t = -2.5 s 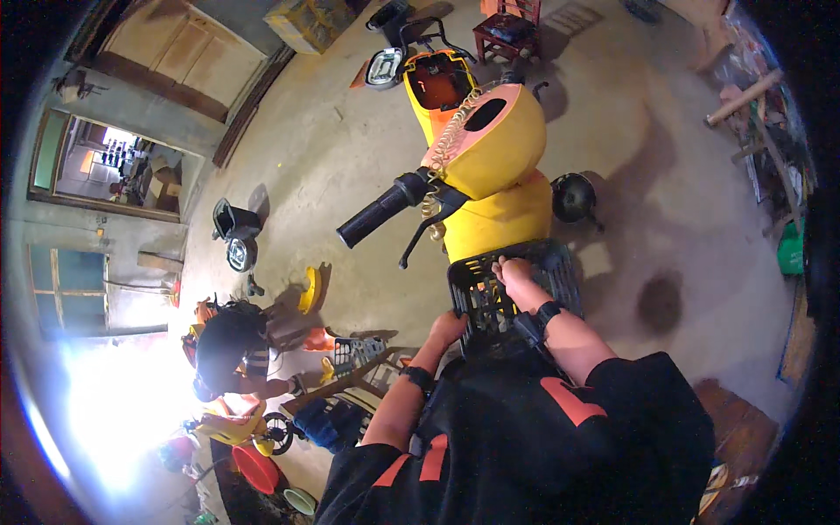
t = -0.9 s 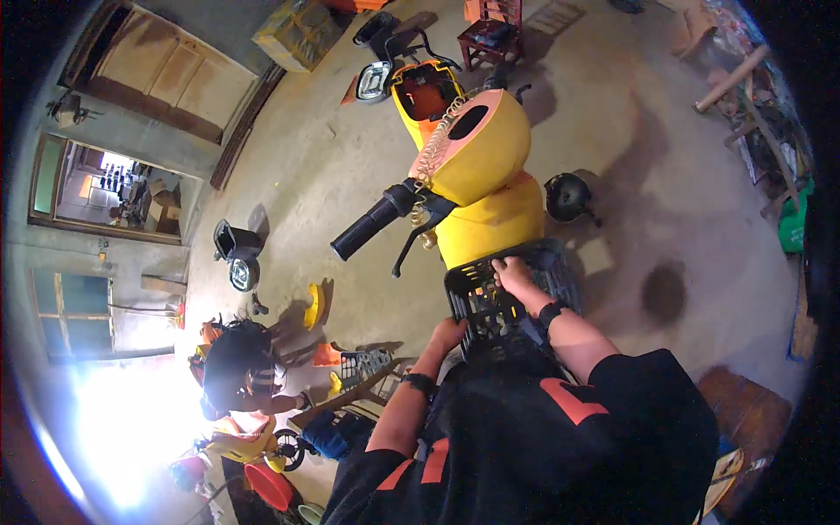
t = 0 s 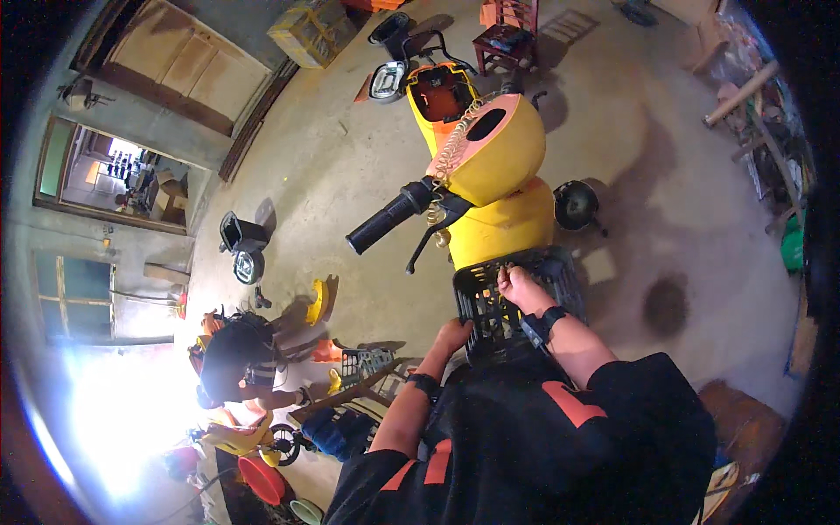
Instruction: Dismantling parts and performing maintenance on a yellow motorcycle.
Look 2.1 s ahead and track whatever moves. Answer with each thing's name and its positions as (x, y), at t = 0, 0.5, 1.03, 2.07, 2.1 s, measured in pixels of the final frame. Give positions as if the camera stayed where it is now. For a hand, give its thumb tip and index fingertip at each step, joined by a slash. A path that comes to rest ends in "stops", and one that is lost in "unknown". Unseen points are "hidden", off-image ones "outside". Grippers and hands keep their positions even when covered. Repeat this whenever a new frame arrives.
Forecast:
left hand: (471, 321)/(463, 330) (471, 319)/(463, 327) (469, 319)/(461, 325) (394, 172)/(386, 187) (393, 171)/(386, 186)

